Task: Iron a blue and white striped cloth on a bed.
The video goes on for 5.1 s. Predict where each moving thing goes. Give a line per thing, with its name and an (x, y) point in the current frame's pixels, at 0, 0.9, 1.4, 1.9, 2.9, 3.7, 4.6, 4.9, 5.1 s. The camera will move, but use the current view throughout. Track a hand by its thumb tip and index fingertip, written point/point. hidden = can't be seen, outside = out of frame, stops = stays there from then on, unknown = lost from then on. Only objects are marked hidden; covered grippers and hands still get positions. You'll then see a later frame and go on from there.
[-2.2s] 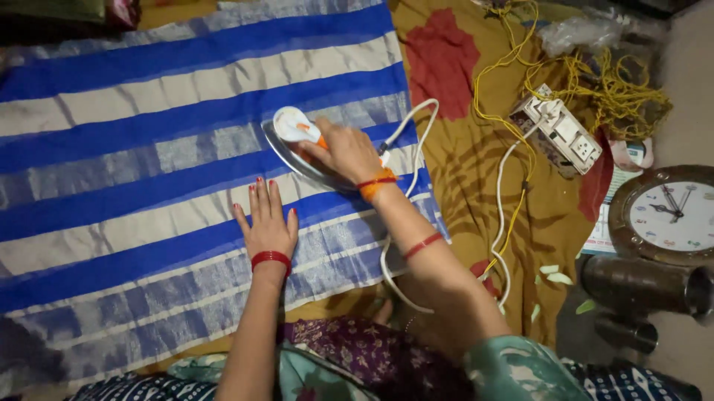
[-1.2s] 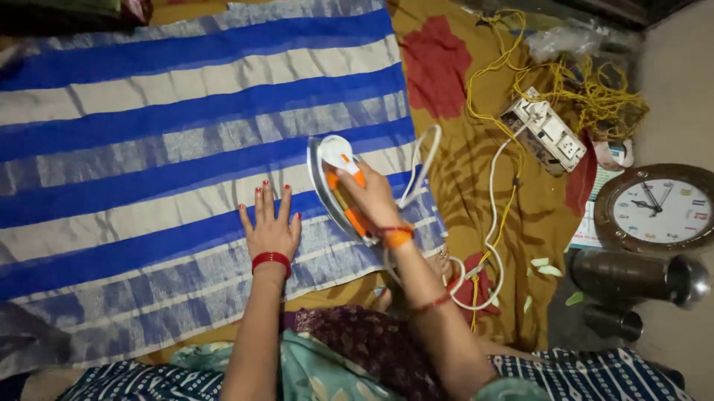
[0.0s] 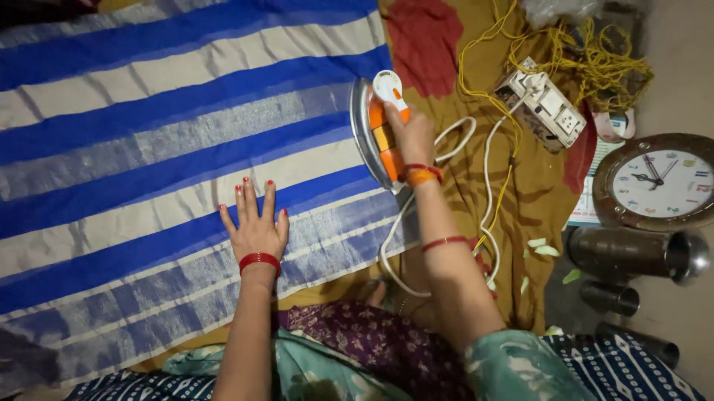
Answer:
orange and white electric iron: (383, 131) (387, 150) (371, 157) (360, 157) (344, 158) (331, 138) (376, 202) (357, 222) (368, 212)
left hand: (283, 212)/(269, 181) (282, 214)/(268, 183) (282, 214)/(268, 184) (283, 214)/(269, 183) (282, 217)/(270, 187) (283, 215)/(270, 185) (322, 239)/(298, 204) (326, 244)/(295, 204) (328, 246)/(293, 205)
right hand: (387, 105)/(399, 112) (386, 125)/(392, 134) (366, 136)/(382, 134) (355, 135)/(372, 134) (339, 131)/(353, 125) (326, 113)/(342, 111) (386, 212)/(385, 193) (357, 229)/(352, 208) (373, 221)/(374, 200)

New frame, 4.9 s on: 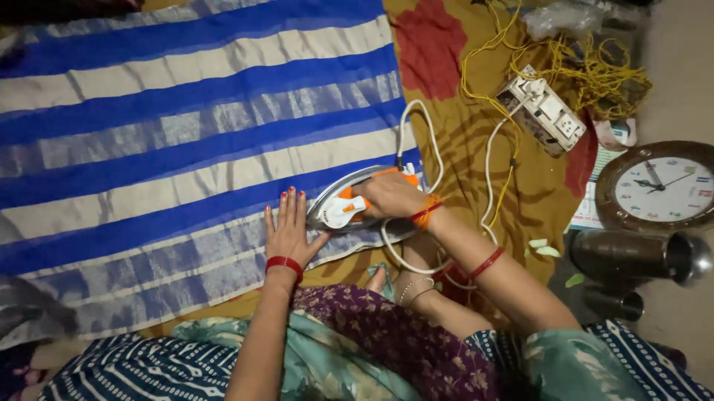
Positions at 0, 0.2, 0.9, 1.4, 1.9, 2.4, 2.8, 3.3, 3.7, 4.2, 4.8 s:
orange and white electric iron: (359, 200) (371, 193) (384, 173) (414, 159) (444, 100) (481, 39) (468, 84) (470, 77) (444, 79) (438, 75) (438, 75)
blue and white striped cloth: (201, 156) (201, 156) (201, 156) (201, 156) (201, 156) (201, 156) (201, 156) (201, 156) (201, 156) (201, 156) (125, 199)
left hand: (328, 234)/(301, 192) (329, 235)/(299, 194) (332, 236)/(305, 195) (348, 197)/(329, 166) (358, 190)/(345, 158) (358, 187)/(345, 156) (358, 194)/(343, 162) (289, 251)/(276, 212) (265, 294)/(259, 232) (236, 263)/(216, 229) (197, 269)/(192, 249)
right hand: (358, 216)/(355, 197) (374, 211)/(377, 192) (376, 172)/(378, 161) (400, 157)/(410, 151) (442, 102)/(453, 99) (479, 40)/(495, 40) (455, 108)/(464, 108) (450, 93)/(454, 101) (428, 99)/(438, 97) (347, 179)/(347, 171) (229, 262)/(229, 256)

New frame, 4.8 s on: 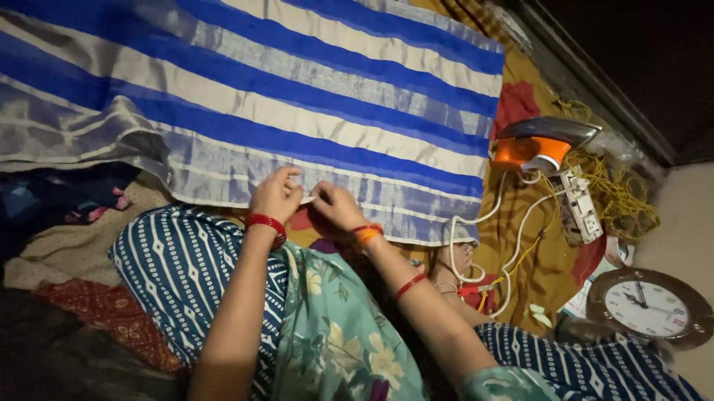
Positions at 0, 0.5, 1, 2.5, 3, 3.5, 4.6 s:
blue and white striped cloth: (273, 106) (284, 97) (283, 80) (279, 82) (327, 102) (338, 98) (368, 96)
left hand: (296, 190)/(298, 173) (304, 191)/(306, 186) (315, 177)/(318, 164) (331, 185)/(337, 172) (432, 240)/(440, 236) (453, 210)/(459, 203) (410, 170)/(411, 165)
right hand: (313, 200)/(314, 196) (326, 182)/(328, 181) (336, 129)/(338, 121) unknown

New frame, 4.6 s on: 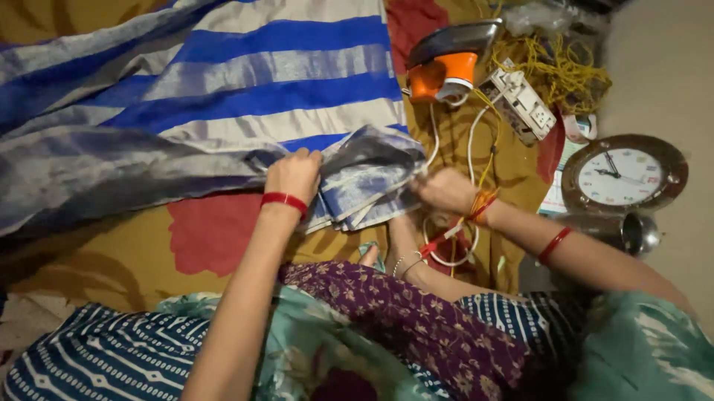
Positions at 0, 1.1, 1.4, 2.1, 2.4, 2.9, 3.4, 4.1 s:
blue and white striped cloth: (223, 111) (222, 122) (203, 127) (146, 154) (112, 170) (77, 177) (75, 175) outside
left hand: (313, 171)/(312, 165) (317, 207)/(317, 199) (273, 203)/(275, 197) (202, 237)/(201, 224) (206, 232)/(205, 223) (103, 248)/(54, 252) (21, 238)/(14, 230) outside
right hand: (425, 189)/(418, 183) (396, 204)/(389, 199) (387, 197)/(393, 195) (378, 175)/(378, 169) (235, 252)/(229, 225) (222, 249)/(204, 238) (158, 260)/(150, 240) outside

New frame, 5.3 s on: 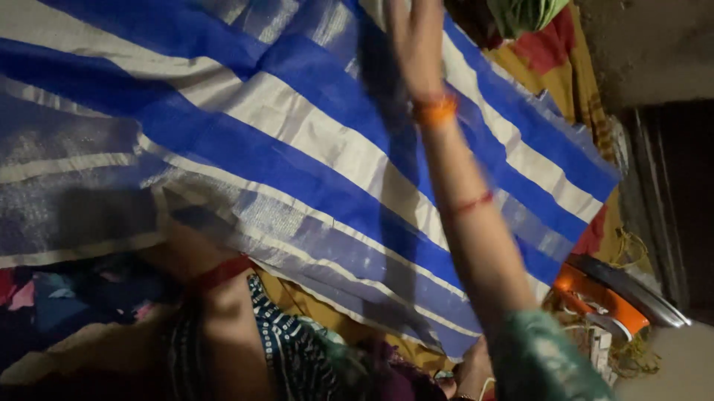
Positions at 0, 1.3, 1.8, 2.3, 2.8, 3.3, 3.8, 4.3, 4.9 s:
blue and white striped cloth: (312, 156) (334, 173) (343, 179) (343, 193) (352, 173) (351, 164) (335, 150) (336, 160) (343, 173)
left hand: (156, 181)/(188, 179) (126, 265)/(126, 203) (114, 241)/(49, 249) (330, 246)/(329, 196) (275, 243)/(262, 183) (402, 184)/(403, 167) (405, 170)/(416, 136) (405, 180)/(419, 130) (409, 161)/(415, 114)

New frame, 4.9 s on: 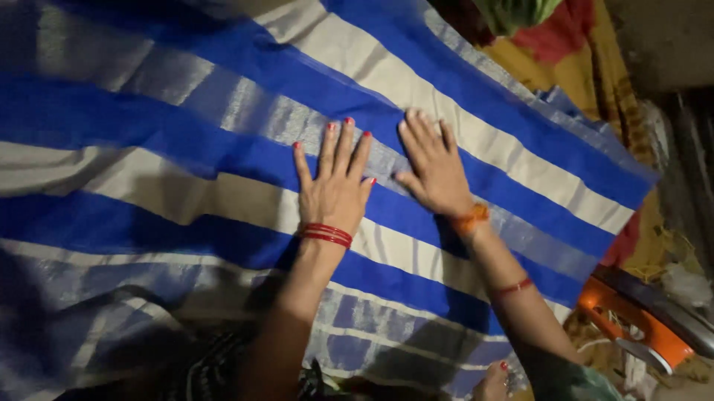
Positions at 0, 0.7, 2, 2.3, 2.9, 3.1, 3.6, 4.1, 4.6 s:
orange and white electric iron: (641, 319) (641, 319) (641, 319) (641, 319) (641, 319) (653, 286) outside (603, 338) (579, 292)
blue and white striped cloth: (318, 195) (311, 190) (343, 184) (359, 186) stops
left hand: (372, 179)/(366, 131) (365, 179)/(351, 130) (305, 232)/(289, 193) (335, 242)/(317, 205) (369, 257)/(356, 221) (381, 273)/(370, 238) (396, 285)/(393, 250) (395, 289)/(392, 254) (401, 291)/(396, 256)
right hand: (392, 172)/(403, 121) (438, 103)/(466, 63) (455, 303)/(484, 277) (494, 298)/(519, 282) (535, 287)/(555, 284) (574, 275)/(585, 281) (666, 305)/(665, 307) (539, 281)/(533, 278) (518, 243)/(522, 249)

